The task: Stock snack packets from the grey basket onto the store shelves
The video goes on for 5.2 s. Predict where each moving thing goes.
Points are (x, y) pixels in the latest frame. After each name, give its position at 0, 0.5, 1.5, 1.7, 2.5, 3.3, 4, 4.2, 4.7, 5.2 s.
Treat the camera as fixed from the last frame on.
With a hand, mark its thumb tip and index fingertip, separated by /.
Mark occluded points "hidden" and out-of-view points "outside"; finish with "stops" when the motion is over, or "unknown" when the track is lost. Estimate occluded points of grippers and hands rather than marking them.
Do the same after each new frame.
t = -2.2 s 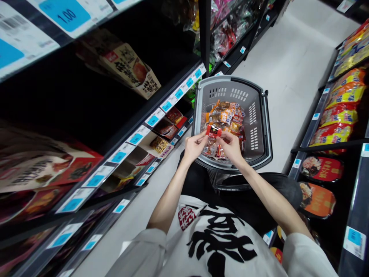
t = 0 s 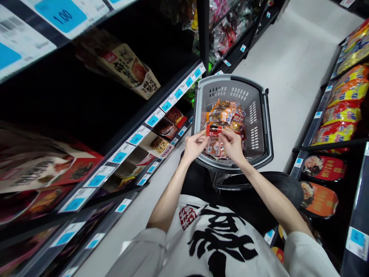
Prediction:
left hand: (210, 138)/(208, 130) (211, 139)/(208, 130) (210, 139)/(208, 130) (210, 139)/(208, 129) (211, 144)/(208, 131) (212, 143)/(214, 134) (213, 140)/(214, 131) (217, 144)/(215, 132) (210, 141)/(214, 133) (215, 147)/(211, 139)
right hand: (220, 134)/(215, 133) (220, 134)/(217, 125) (220, 133)/(217, 126) (220, 133)/(217, 126) (217, 134)/(216, 129) (222, 127)/(221, 132) (222, 127)/(222, 132) (221, 129)/(222, 126) (218, 130)/(218, 125) (216, 137)/(217, 131)

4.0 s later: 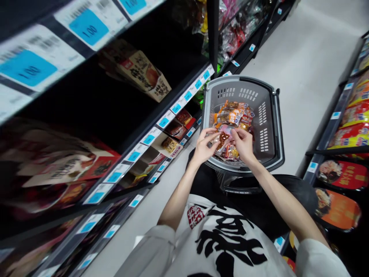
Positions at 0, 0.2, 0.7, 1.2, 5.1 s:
left hand: (220, 142)/(221, 133) (224, 145)/(222, 134) (218, 142)/(221, 135) (222, 148)/(218, 140) (217, 144)/(222, 143)
right hand: (229, 129)/(229, 133) (228, 130)/(230, 128) (225, 132)/(225, 127) (223, 139)/(225, 132) unknown

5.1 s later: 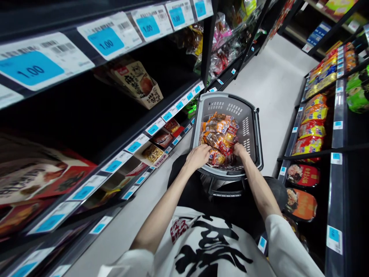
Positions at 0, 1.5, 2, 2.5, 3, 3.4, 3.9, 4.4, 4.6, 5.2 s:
left hand: (207, 151)/(211, 151) (208, 149)/(208, 143) (206, 147)/(207, 143) (207, 150)/(208, 144) (207, 150)/(208, 145) stops

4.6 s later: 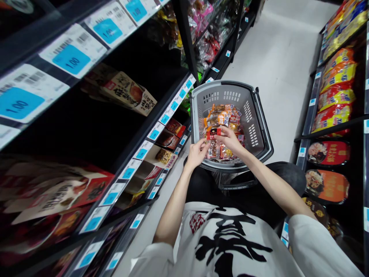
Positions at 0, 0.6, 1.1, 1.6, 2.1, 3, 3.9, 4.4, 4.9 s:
left hand: (211, 144)/(211, 142) (210, 143)/(211, 141) (210, 143)/(210, 141) (210, 144)/(211, 141) (211, 145)/(212, 141) (211, 146)/(211, 138) (209, 145)/(206, 131) stops
right hand: (212, 136)/(215, 134) (212, 134)/(215, 133) (212, 134)/(214, 133) (220, 134)/(216, 134) (222, 134)/(218, 135) (269, 119)/(272, 105) (215, 139)/(214, 134) (214, 139)/(213, 133) unknown

